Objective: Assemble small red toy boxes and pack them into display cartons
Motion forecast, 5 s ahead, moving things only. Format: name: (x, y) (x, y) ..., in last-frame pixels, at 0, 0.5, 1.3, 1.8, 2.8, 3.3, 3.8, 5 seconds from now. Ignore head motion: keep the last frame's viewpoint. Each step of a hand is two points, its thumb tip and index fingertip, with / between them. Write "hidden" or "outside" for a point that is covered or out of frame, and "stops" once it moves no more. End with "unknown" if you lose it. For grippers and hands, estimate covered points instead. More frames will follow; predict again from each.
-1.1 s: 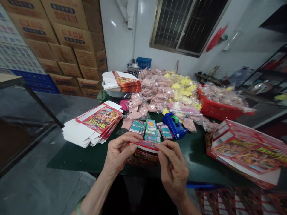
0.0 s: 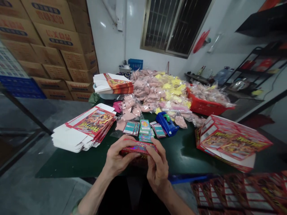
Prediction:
red toy box: (137, 152) (136, 144) (136, 145) (139, 145) (139, 144) (234, 190) outside (275, 124)
left hand: (138, 155)/(137, 145) (136, 149)/(135, 144) (135, 150)/(134, 144) (134, 149)/(136, 144) (138, 146)/(141, 140) (206, 155)/(209, 141) (251, 142)/(250, 130) (253, 153)/(251, 135)
right hand: (150, 159)/(146, 149) (176, 124)/(177, 124) (176, 128)/(175, 130) (171, 139)/(171, 144) (141, 157)/(145, 162) (247, 199)/(235, 178) outside outside

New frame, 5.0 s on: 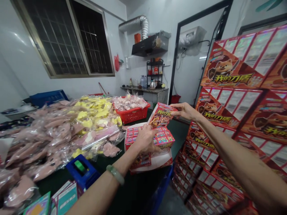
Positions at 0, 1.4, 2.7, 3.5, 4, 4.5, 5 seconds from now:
red toy box: (161, 116) (153, 126) hidden hidden hidden hidden hidden
display carton of red boxes: (149, 146) (147, 147) (147, 146) (145, 149) (145, 152) (108, 202) (108, 202)
left hand: (164, 153)/(158, 133) (157, 146)/(147, 124) (134, 153)/(131, 131) (141, 163)/(143, 155) (152, 172)/(152, 156) unknown
right hand: (171, 114)/(167, 110) (147, 114)/(148, 108) (162, 157)/(164, 145) (161, 149)/(172, 135) (158, 152)/(169, 138) outside unknown

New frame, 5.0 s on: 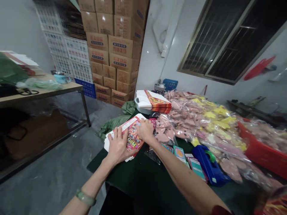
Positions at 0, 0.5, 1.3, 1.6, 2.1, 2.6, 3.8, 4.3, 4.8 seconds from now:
red toy box: (131, 136) (173, 165) (199, 187) (209, 192) (230, 205) (232, 205) (238, 207) (233, 201) (222, 195)
left hand: (136, 149)/(127, 130) (158, 162)/(151, 141) (177, 177)/(173, 168) (182, 179)/(172, 152) (188, 168)/(183, 155) (189, 179)/(196, 178) (195, 192)/(210, 184) (199, 192)/(214, 188) (192, 181)/(197, 173)
right hand: (137, 126)/(140, 122) (169, 145)/(175, 152) (199, 173)/(209, 163) (204, 184)/(211, 173) (227, 190)/(226, 174) (225, 195)/(219, 185) (227, 198)/(222, 190) (226, 203)/(225, 193) (240, 180)/(234, 168)

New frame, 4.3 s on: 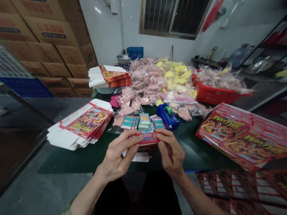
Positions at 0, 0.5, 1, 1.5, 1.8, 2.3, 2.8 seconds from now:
red toy box: (144, 144) (142, 143) (140, 142) (139, 143) (140, 143) (140, 144) (140, 150)
piece of clear tape: hidden hidden hidden hidden (175, 128) (176, 135) (145, 148)
left hand: (136, 147)/(145, 139) (137, 140)/(137, 132) (136, 138)/(133, 131) (135, 138)/(132, 130) (135, 137)/(131, 130) (136, 139)/(131, 130) (138, 148)/(134, 137)
right hand: (161, 144)/(158, 137) (177, 122)/(176, 115) (174, 113)/(175, 113) (176, 112)/(176, 113) (178, 122)/(177, 122) (176, 136)/(176, 141) (145, 148)/(145, 158)

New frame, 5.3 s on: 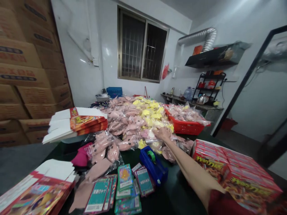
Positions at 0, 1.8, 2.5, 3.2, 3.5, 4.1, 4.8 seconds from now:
pale toy in clear bag: (158, 131) (167, 126) (190, 156) outside outside hidden outside
right hand: (156, 128)/(159, 127) (160, 123)/(162, 121) (183, 161)/(185, 153) outside outside outside outside

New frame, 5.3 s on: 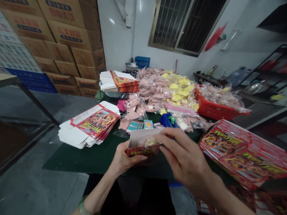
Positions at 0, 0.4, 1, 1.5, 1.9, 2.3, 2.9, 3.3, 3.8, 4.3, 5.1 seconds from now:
red toy box: (143, 149) (134, 152) (113, 153) (113, 152) (113, 151) (113, 153) (125, 148) (129, 151) (125, 150) (130, 147) (130, 148)
teal and orange picture card: (148, 124) (148, 124) (148, 124) (148, 124) (148, 124) (147, 123) (173, 112) (133, 141) hidden hidden hidden
left hand: (147, 157)/(143, 147) (131, 157)/(126, 153) (116, 157)/(109, 152) (116, 158)/(109, 153) (116, 157)/(110, 152) (115, 159)/(109, 153) (125, 154)/(123, 148) (129, 160)/(127, 149) (130, 159)/(123, 141) (123, 152)/(118, 145) (120, 138)/(118, 138)
right hand: (161, 148)/(150, 140) (157, 159)/(153, 151) (163, 136)/(163, 138) (162, 126)/(158, 122) (147, 130)/(148, 125) (148, 125)/(147, 126) (173, 119)/(181, 107) (152, 139)/(139, 135) (119, 165)/(120, 151) (150, 144)/(156, 133) (148, 144)/(145, 137)

